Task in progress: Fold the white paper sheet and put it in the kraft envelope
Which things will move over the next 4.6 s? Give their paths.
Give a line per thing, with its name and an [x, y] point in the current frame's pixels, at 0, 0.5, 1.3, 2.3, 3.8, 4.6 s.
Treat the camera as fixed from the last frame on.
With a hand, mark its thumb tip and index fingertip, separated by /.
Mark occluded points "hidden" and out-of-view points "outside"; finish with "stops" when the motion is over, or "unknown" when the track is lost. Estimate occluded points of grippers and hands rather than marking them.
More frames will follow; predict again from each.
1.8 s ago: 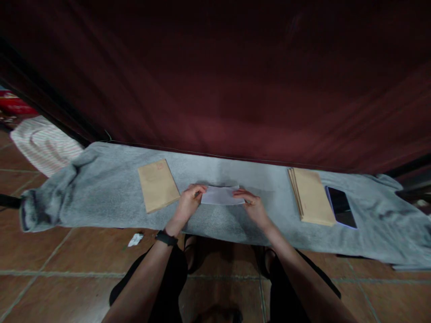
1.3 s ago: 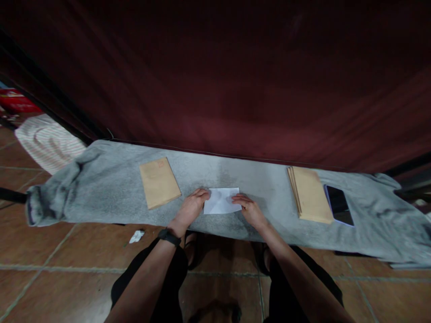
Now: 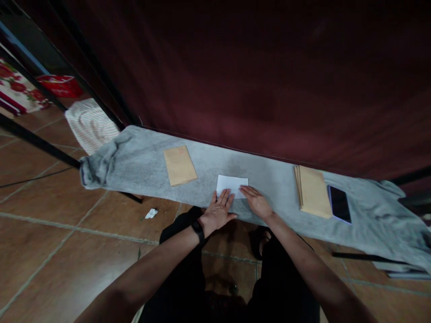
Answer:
left hand: [236, 215]/[234, 196] [232, 213]/[231, 197] [226, 206]/[222, 193] [235, 203]/[238, 191] [232, 192]/[232, 181] [224, 191]/[223, 180]
right hand: [249, 200]/[239, 191] [230, 207]/[227, 194] [241, 208]/[245, 194] [235, 197]/[236, 187] [238, 192]/[242, 181] [246, 193]/[248, 183]

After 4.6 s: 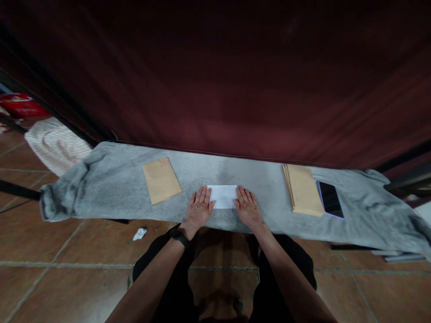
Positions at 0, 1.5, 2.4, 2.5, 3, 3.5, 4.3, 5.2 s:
left hand: [212, 202]/[211, 190] [210, 191]/[208, 194] [211, 192]/[208, 193] [209, 195]/[209, 196] [203, 211]/[218, 203] [210, 212]/[218, 202] [208, 213]/[220, 202] [233, 213]/[230, 198]
right hand: [236, 201]/[237, 190] [231, 205]/[230, 188] [239, 196]/[234, 192] [240, 198]/[233, 193] [240, 205]/[232, 194] [218, 207]/[224, 194] [233, 208]/[237, 195] [228, 215]/[226, 202]

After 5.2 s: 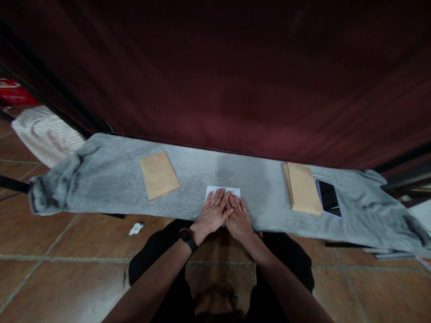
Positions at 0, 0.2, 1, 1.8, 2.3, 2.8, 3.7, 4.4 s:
white paper sheet: [223, 196] [224, 197] [227, 201] [220, 202] [236, 188] stops
kraft envelope: [160, 175] [160, 175] [160, 175] [160, 175] [160, 175] [159, 173] [207, 189] [211, 194]
left hand: [232, 210]/[229, 194] [229, 209]/[224, 192] [213, 203]/[209, 190] [213, 204]/[213, 191] [171, 196]/[170, 187] [167, 196]/[173, 189] [228, 216]/[232, 192] [216, 212]/[225, 183]
right hand: [227, 212]/[225, 198] [227, 211]/[226, 198] [235, 209]/[238, 196] [230, 204]/[232, 191] [230, 203]/[233, 191] [231, 203]/[233, 191] [232, 199]/[223, 196] [236, 199]/[231, 195]

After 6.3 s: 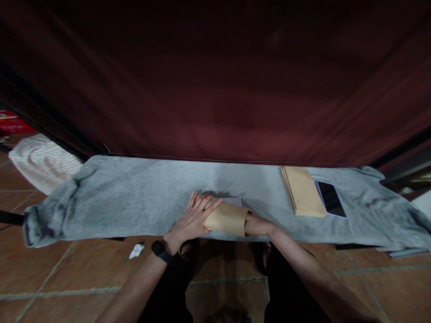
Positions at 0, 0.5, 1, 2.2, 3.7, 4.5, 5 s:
white paper sheet: [230, 201] [230, 201] [230, 201] [240, 188] [239, 199] hidden hidden
kraft envelope: [218, 216] [219, 221] [209, 210] [186, 205] [209, 204] [212, 200] [228, 184]
left hand: [210, 226]/[220, 200] [216, 234]/[226, 206] [206, 222]/[212, 195] [185, 219]/[185, 191] [208, 219]/[209, 189] [209, 215]/[205, 187] [230, 202]/[226, 199]

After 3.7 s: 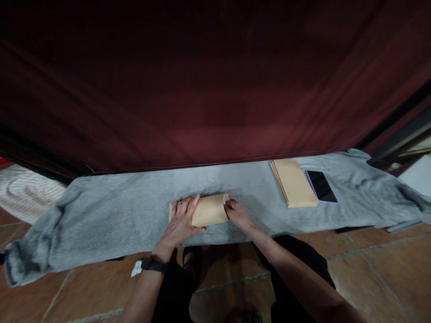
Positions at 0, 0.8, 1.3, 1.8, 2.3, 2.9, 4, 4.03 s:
kraft envelope: [200, 211] [202, 206] [216, 188] [216, 199] [215, 200] stops
left hand: [202, 226]/[198, 196] [201, 221]/[194, 194] [220, 206]/[217, 203] [215, 217]/[209, 212] [228, 196]/[229, 185] [225, 194]/[226, 184] [233, 234]/[234, 216] [233, 235]/[234, 216]
right hand: [223, 207]/[221, 213] [226, 205]/[225, 204] [228, 206]/[228, 200] [231, 207]/[226, 198] [224, 219]/[219, 208] [227, 216]/[220, 210] [225, 205]/[222, 192] [225, 203]/[222, 189]

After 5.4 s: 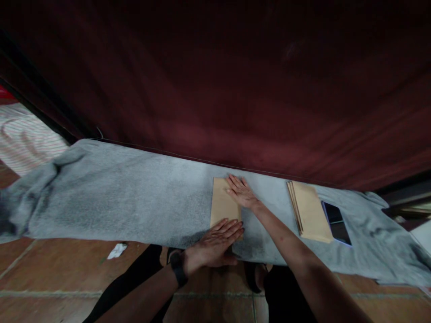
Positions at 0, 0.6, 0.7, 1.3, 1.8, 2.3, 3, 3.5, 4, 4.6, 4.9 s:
left hand: [237, 265]/[245, 234] [235, 264]/[245, 234] [235, 265]/[244, 233] [236, 260]/[243, 237] [235, 255]/[244, 238] [236, 250]/[243, 240] [223, 225]/[226, 210] [236, 217]/[238, 205] [242, 197]/[241, 184] [234, 239]/[237, 220] [228, 243]/[231, 230]
right hand: [228, 191]/[226, 179] [226, 202]/[225, 189] [227, 209]/[222, 196] [228, 212]/[223, 198] [231, 207]/[227, 194] [239, 244]/[233, 224] [241, 247]/[234, 234] [241, 245]/[234, 236] [240, 245]/[233, 235] [239, 243]/[234, 236] [240, 241]/[234, 235]

